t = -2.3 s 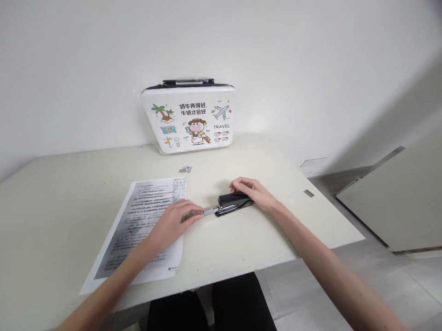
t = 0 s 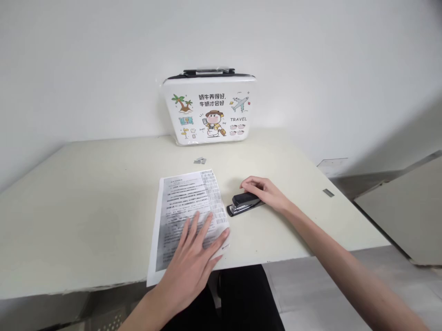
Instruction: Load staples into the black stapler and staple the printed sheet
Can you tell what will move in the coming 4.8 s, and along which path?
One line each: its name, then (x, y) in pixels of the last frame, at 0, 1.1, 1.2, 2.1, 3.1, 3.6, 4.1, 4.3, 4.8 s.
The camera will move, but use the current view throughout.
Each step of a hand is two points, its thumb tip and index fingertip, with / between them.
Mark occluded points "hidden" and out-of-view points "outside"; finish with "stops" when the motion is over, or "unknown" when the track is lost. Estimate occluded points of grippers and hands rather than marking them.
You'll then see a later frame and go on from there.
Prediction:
black stapler: (244, 203) (239, 205) (238, 207) (235, 208) (244, 205) (245, 203) (245, 209) (248, 198) (265, 185)
printed sheet: (189, 221) (200, 217) (203, 217) (207, 216) (206, 216) (207, 217) (194, 222) (187, 224) (212, 223)
left hand: (216, 253)/(230, 230) (239, 226)/(235, 190) (244, 227)/(238, 190) (250, 224)/(238, 191) (247, 222)/(236, 192) (246, 223)/(234, 192) (231, 232)/(225, 197) (208, 235)/(207, 201) (199, 254)/(202, 217)
right hand: (242, 185)/(242, 191) (229, 191)/(222, 192) (226, 193)/(220, 194) (225, 196)/(222, 192) (229, 199)/(219, 189) (226, 201)/(218, 189) (245, 213)/(242, 201) (253, 204)/(255, 194) (268, 191)/(271, 185)

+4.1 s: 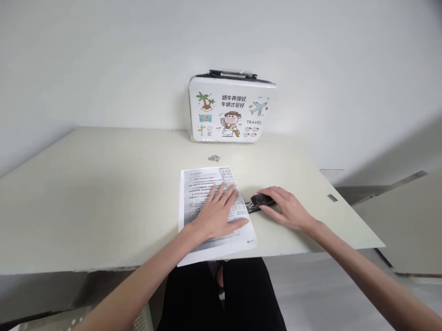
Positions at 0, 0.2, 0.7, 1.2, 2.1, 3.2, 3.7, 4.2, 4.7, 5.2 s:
black stapler: (261, 202) (264, 194) (284, 182) (295, 173) (256, 173) (226, 177) (227, 177) (227, 177) stops
printed sheet: (213, 211) (207, 212) (229, 213) (274, 176) (287, 180) stops
left hand: (249, 222)/(241, 191) (228, 223)/(225, 193) (217, 241)/(222, 207) (277, 194)/(270, 173) (213, 170)/(215, 173) (194, 166)/(197, 167) (193, 165)/(197, 166) (186, 164)/(190, 164) (187, 164)/(190, 164) (190, 161)/(198, 166)
right hand: (262, 206)/(258, 196) (268, 199)/(268, 190) (284, 188)/(286, 183) (294, 181)/(296, 175) (259, 179)/(260, 174) (244, 170)/(237, 176) (243, 170)/(235, 173) (243, 171)/(235, 174) (243, 170)/(236, 173) (236, 181)/(234, 176)

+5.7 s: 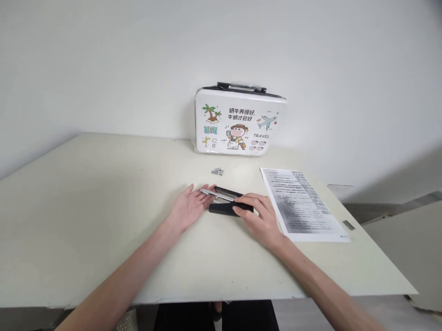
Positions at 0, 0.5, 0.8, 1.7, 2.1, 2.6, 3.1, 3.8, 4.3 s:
black stapler: (230, 202) (234, 199) (237, 197) (239, 194) (218, 178) (199, 173) (198, 166) stops
strip of staples: hidden hidden hidden hidden (197, 192) (199, 197) (230, 199) (378, 236) (358, 232)
left hand: (196, 185)/(206, 186) (200, 187)/(206, 186) (200, 185)/(204, 185) (211, 192)/(211, 186) (207, 187)/(207, 192) (196, 187)/(206, 186) (212, 186)/(224, 192) (215, 186)/(224, 191) (219, 190)/(221, 194)
right hand: (241, 209)/(232, 212) (248, 205)/(239, 207) (252, 203)/(242, 204) (245, 199)/(244, 194) (216, 182)/(222, 178) (204, 173)/(206, 168) (231, 202)/(229, 199) (363, 228)/(363, 227) (270, 223)/(263, 222)

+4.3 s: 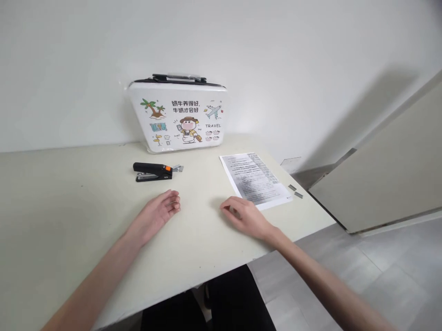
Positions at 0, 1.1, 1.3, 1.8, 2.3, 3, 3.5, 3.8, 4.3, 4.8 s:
printed sheet: (253, 179) (253, 179) (253, 179) (253, 179) (253, 179) (250, 181) (235, 209) (214, 229) (174, 247) (152, 251)
left hand: (173, 191)/(176, 195) (155, 189)/(152, 197) (155, 189)/(153, 197) (155, 189)/(153, 197) (155, 189)/(153, 197) (156, 190)/(154, 197) (156, 190)/(155, 198) (160, 191)/(160, 201) (168, 194)/(173, 200) (165, 201)/(166, 203)
right hand: (226, 210)/(221, 210) (206, 208)/(204, 213) (207, 209)/(206, 213) (208, 209)/(205, 213) (209, 210)/(206, 215) (259, 200)/(256, 188) (237, 237)/(236, 220) (212, 263)/(215, 239) (152, 299)/(172, 258) (142, 300)/(153, 275)

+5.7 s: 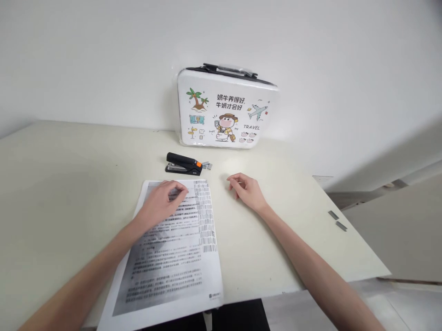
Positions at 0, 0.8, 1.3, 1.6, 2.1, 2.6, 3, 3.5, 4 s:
left hand: (188, 192)/(187, 195) (191, 191)/(188, 194) (191, 191)/(188, 194) (191, 191)/(188, 194) (191, 192)/(188, 194) (190, 191)/(188, 194) (191, 192)/(188, 194) (192, 169)/(191, 161) (189, 164)/(183, 160)
right hand: (231, 180)/(229, 183) (233, 179)/(229, 182) (233, 179)/(230, 182) (233, 179)/(230, 182) (233, 180)/(229, 182) (233, 180)/(229, 182) (233, 180)/(230, 182) (234, 179)/(230, 181) (258, 177)/(254, 180)

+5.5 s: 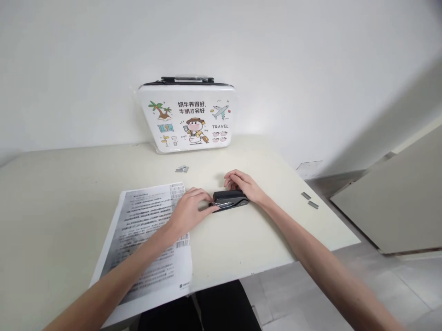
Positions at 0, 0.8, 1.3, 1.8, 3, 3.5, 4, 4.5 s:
strip of staples: (182, 169) (182, 169) (183, 171) (181, 172) (202, 205) (203, 207) (204, 212) hidden
left hand: (219, 206)/(212, 207) (181, 179)/(182, 176) (186, 173)/(186, 168) (185, 173)/(186, 171) (206, 209)/(208, 206) (207, 210)/(208, 207) (199, 217)/(200, 213) (218, 209)/(209, 206)

